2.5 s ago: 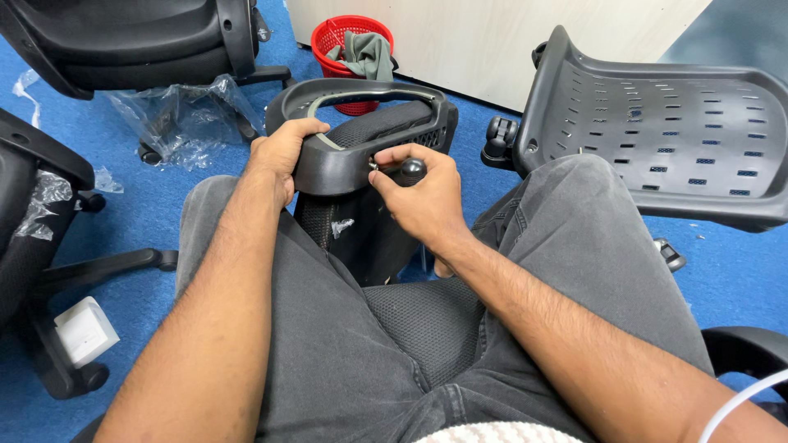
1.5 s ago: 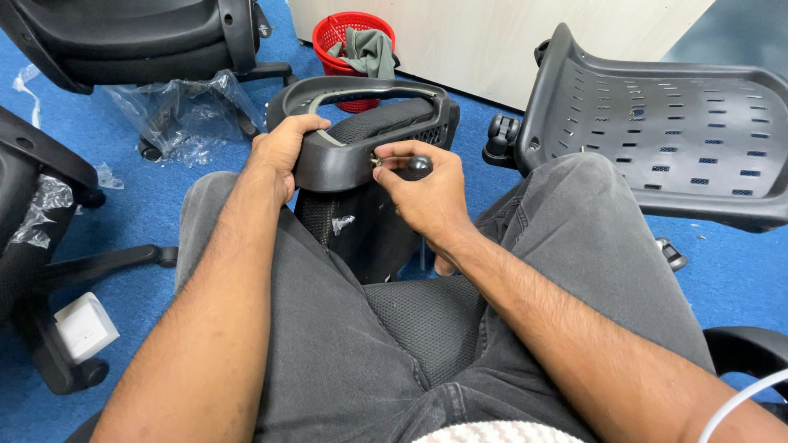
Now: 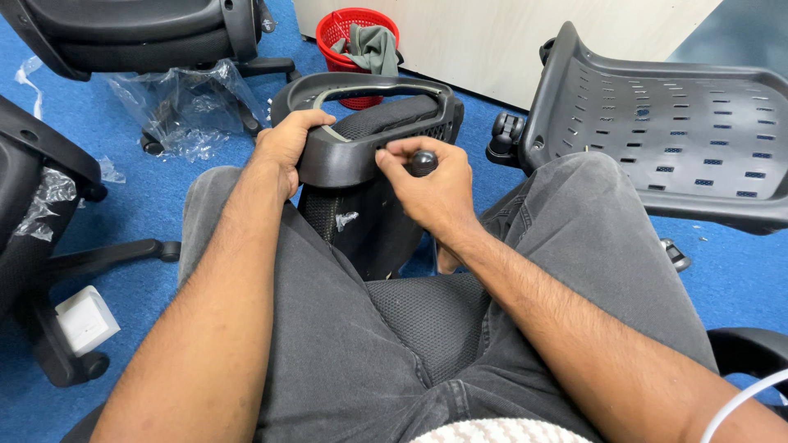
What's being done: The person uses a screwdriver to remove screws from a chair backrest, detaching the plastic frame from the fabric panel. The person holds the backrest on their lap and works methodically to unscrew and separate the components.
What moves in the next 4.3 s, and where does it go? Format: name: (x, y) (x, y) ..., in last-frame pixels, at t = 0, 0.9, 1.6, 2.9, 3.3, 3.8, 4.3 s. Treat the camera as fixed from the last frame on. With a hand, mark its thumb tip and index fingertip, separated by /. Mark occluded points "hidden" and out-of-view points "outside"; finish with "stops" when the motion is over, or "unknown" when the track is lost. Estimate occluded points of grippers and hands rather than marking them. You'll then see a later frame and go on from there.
black-handled screwdriver: (422, 164) (416, 166) (418, 162) (551, 149) (554, 152) (462, 214) (424, 232)
small metal screw: (380, 154) (379, 155) (383, 152) (587, 110) (581, 121) (571, 138) (571, 138)
left hand: (329, 117)/(317, 130) (328, 116)/(318, 130) (325, 115)/(321, 128) (330, 117)/(294, 136) (332, 117)/(327, 133) (334, 115)/(332, 130) (341, 112)/(331, 124)
right hand: (382, 154)/(389, 150) (381, 163)/(383, 154) (378, 156)/(378, 143) (599, 112)/(589, 112) (611, 107)/(596, 121) (445, 122)/(437, 167) (405, 126)/(408, 157)

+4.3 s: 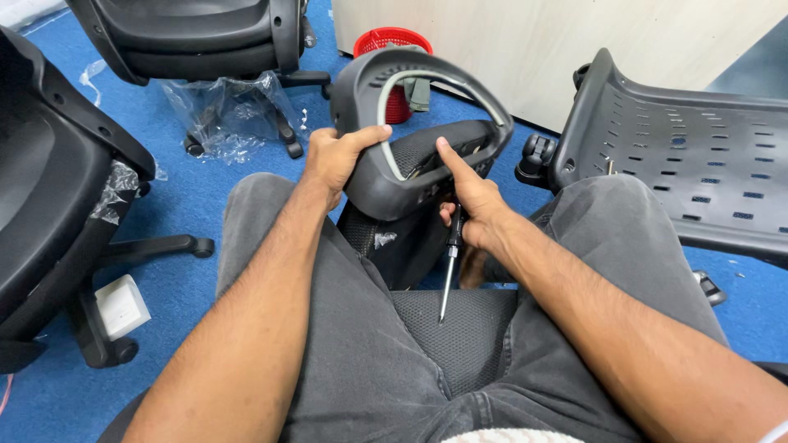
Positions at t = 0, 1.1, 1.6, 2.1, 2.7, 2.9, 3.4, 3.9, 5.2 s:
black plastic armrest frame: (416, 133) (475, 91) (496, 73) (494, 91) (519, 107) (517, 97) (492, 113) (515, 118) (514, 141)
black mesh fabric chair cushion: (406, 228) (401, 201) (367, 203) (377, 202) (376, 188) (375, 184) (384, 193) (416, 202) (440, 157)
black-handled screwdriver: (453, 250) (499, 224) (497, 209) (487, 222) (495, 232) (493, 233) (488, 244) (481, 232) (476, 236)
left hand: (383, 130)/(370, 140) (397, 167)/(352, 157) (354, 146)/(309, 170) (345, 150)/(309, 159) (324, 111)/(294, 140) (329, 124)/(298, 159) (356, 142)/(326, 143) (386, 197)/(352, 175) (421, 143)/(416, 108)
right hand: (442, 146)/(442, 176) (525, 124)/(516, 147) (538, 108)/(516, 130) (516, 126)/(497, 157) (522, 142)/(490, 182) (519, 146)/(483, 180) (506, 150)/(487, 183) (507, 145)/(472, 184) (502, 153)/(480, 177)

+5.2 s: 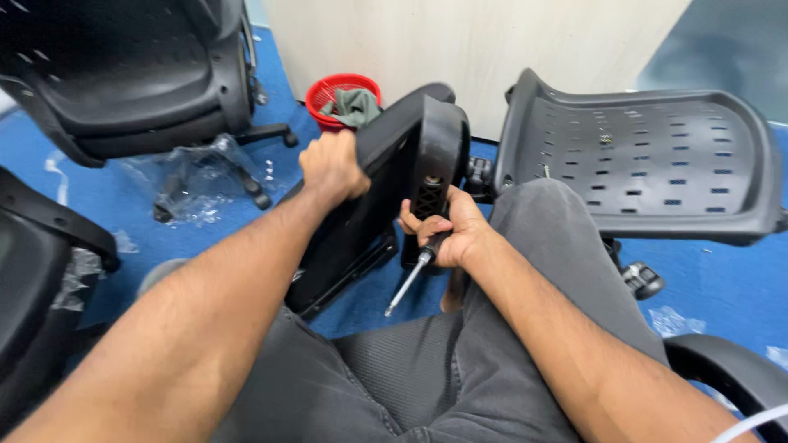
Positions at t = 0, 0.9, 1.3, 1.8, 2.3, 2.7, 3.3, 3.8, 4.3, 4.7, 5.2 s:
black plastic armrest frame: (438, 166) (426, 160) (421, 160) (415, 156) (415, 145) (425, 118) (344, 153) (332, 172) (332, 196) (389, 184) (389, 138)
black mesh fabric chair cushion: (363, 197) (377, 220) (375, 247) stops
black-handled screwdriver: (421, 261) (413, 264) (421, 277) (456, 298) (437, 300) (440, 286) (424, 286) (426, 280) (444, 259) (462, 273) (465, 258)
left hand: (358, 179)/(346, 148) (373, 274)/(334, 237) (371, 113)/(386, 151) (399, 76)/(422, 99) (413, 112)/(422, 116) (422, 85)/(427, 85) (308, 197)/(321, 163) (325, 192)/(338, 176) (362, 218)/(355, 204) (391, 269)/(398, 242) (410, 228)/(401, 197)
right hand: (430, 179)/(414, 204) (412, 179)/(404, 206) (409, 177)/(393, 198) (418, 205)/(410, 228) (407, 203)/(395, 226) (419, 187)/(404, 204) (393, 217)/(397, 226) (400, 210)/(400, 214) (445, 162)/(427, 181) (444, 162)/(442, 194) (450, 192)/(464, 194)

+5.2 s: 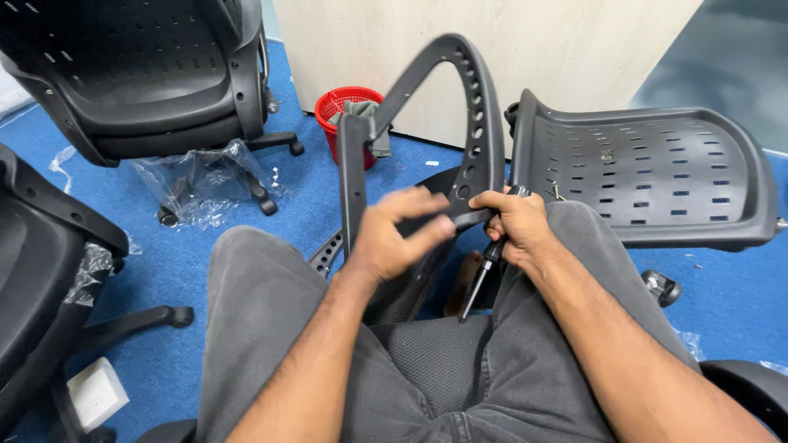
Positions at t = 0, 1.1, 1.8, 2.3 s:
black plastic armrest frame: (421, 148) (341, 194) (368, 169) (406, 162)
black-handled screwdriver: (489, 261) (470, 244) (462, 261) (456, 271)
left hand: (445, 228)/(436, 200) (331, 214)/(318, 208) (354, 194)/(332, 199) (326, 177)/(380, 209)
right hand: (476, 199)/(489, 201) (485, 183)/(484, 181) (455, 191)/(451, 194) (411, 197)/(406, 209)

